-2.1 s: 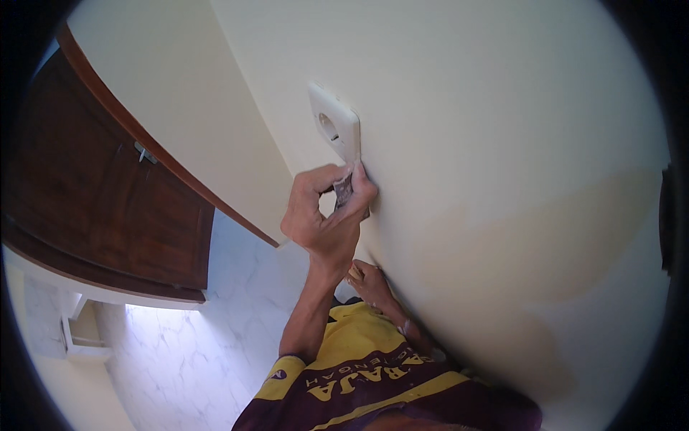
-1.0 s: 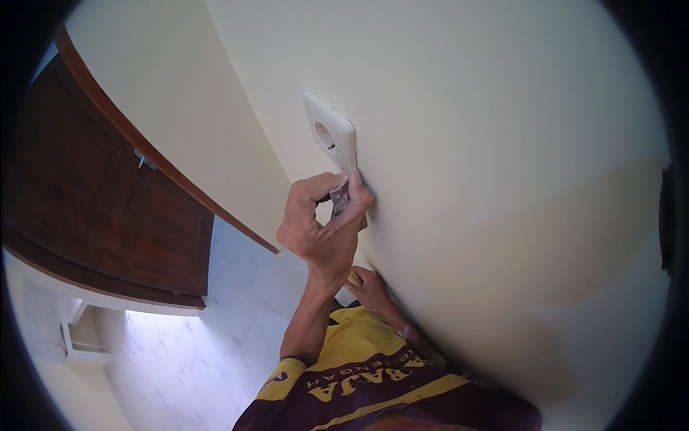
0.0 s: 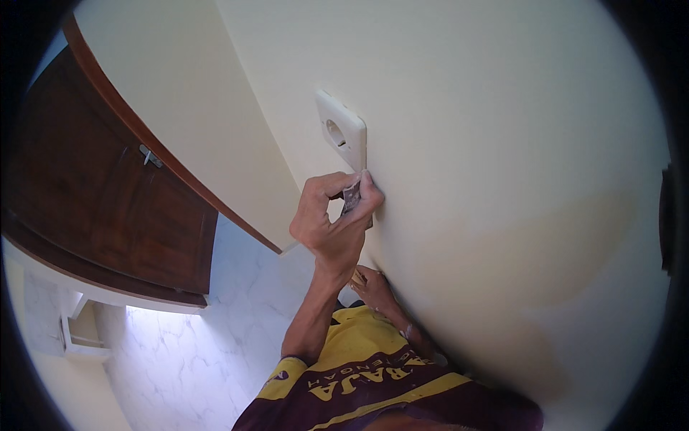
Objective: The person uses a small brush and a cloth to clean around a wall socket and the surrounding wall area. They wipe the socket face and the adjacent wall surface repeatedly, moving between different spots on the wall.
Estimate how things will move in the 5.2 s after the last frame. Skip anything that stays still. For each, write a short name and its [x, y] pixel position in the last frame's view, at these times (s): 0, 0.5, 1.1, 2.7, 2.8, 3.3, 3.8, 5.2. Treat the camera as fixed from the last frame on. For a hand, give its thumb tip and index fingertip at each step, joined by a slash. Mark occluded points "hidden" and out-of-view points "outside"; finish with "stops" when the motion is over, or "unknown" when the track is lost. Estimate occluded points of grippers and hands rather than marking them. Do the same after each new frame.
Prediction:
folded gray sandpaper piece: [352, 197] [352, 199] [345, 206] [363, 207] [344, 204] [336, 216] [363, 203] [380, 210]
wooden paintbrush with red tip: [358, 277] [358, 280] [358, 282] [362, 285] [362, 284] [361, 285] [363, 282] [368, 287]
left hand: [365, 178]/[350, 178] [364, 180]/[348, 179] [359, 189]/[345, 189] [375, 192]/[358, 189] [357, 187]/[343, 184] [359, 182]/[346, 180] [384, 192]/[377, 191] [390, 203]/[379, 200]
right hand: [345, 278]/[354, 281] [346, 278]/[356, 280] [346, 282]/[356, 285] [349, 287]/[358, 288] [349, 282]/[358, 283] [348, 283]/[355, 284] [352, 285]/[358, 285] [355, 288]/[362, 288]

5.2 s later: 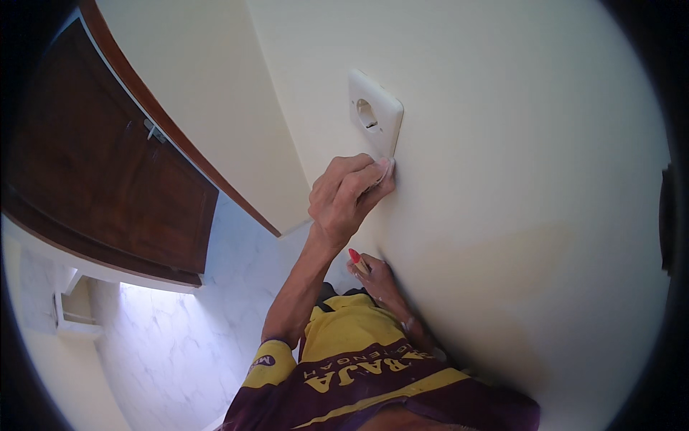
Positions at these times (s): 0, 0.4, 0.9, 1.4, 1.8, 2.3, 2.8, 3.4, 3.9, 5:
folded gray sandpaper piece: [379, 177] [358, 175] [299, 196] [290, 214] [337, 239] [402, 223] [449, 184] [405, 121] [425, 192] [460, 150]
wooden paintbrush with red tip: [363, 266] [363, 267] [383, 267] [353, 273] [331, 234] [331, 206] [321, 217] [316, 210] [319, 210] [307, 208]
left hand: [389, 172]/[379, 165] [369, 163]/[358, 157] [271, 172]/[275, 169] [296, 204]/[306, 205] [337, 220]/[346, 216] [310, 170]/[358, 184] [325, 175]/[348, 185] [325, 166]/[346, 177] [328, 172]/[345, 180] [322, 168]/[337, 177]
right hand: [349, 266]/[356, 267] [348, 270]/[349, 270] [361, 273]/[361, 255] [347, 275]/[367, 256] [343, 252]/[383, 236] [389, 213]/[414, 194] [417, 186]/[469, 146] [418, 158]/[446, 94] [411, 188]/[448, 153] [475, 193]/[498, 126]

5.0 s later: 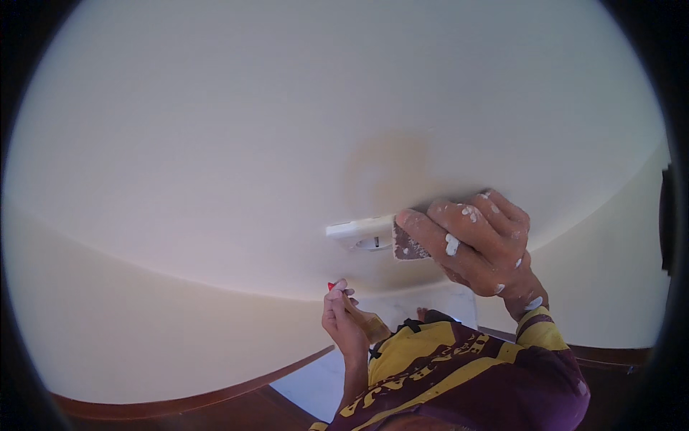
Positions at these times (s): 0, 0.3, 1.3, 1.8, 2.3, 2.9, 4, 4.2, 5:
folded gray sandpaper piece: [409, 241] [477, 217] [461, 198] [447, 204] [450, 212] [410, 211] [402, 203] [377, 206] [441, 194]
wooden paintbrush with red tip: [361, 317] [372, 312] [368, 318] [369, 320] [371, 321] [373, 317] stops
left hand: [337, 295]/[346, 286] [350, 287]/[359, 278] [351, 292]/[362, 284] [351, 293]/[360, 286] [353, 293]/[364, 286] [358, 292]/[367, 285] stops
right hand: [430, 239]/[410, 218] [478, 220]/[466, 192] [469, 200]/[432, 169] [452, 202]/[418, 180] [454, 214]/[411, 187] [431, 215]/[384, 192] [416, 210]/[371, 193] [402, 208]/[355, 193] [449, 199]/[415, 179]

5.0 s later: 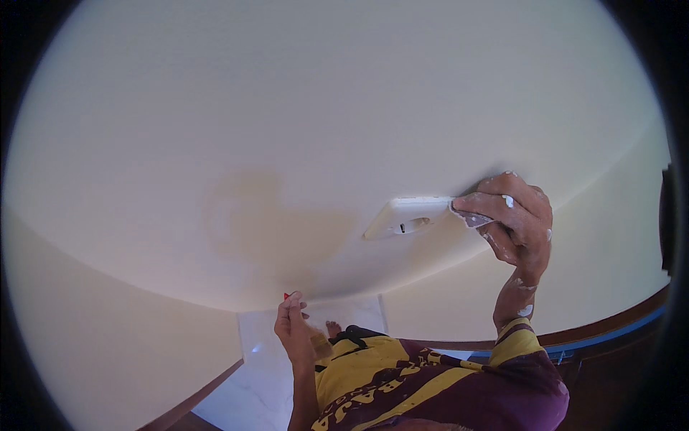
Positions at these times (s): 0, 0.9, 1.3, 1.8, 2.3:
folded gray sandpaper piece: [473, 215] [408, 233] [434, 229] [478, 209] [498, 227]
right hand: [469, 221]/[462, 199] [420, 237]/[407, 213] [436, 229]/[426, 209] [480, 210]/[473, 190] [487, 234]/[490, 210]

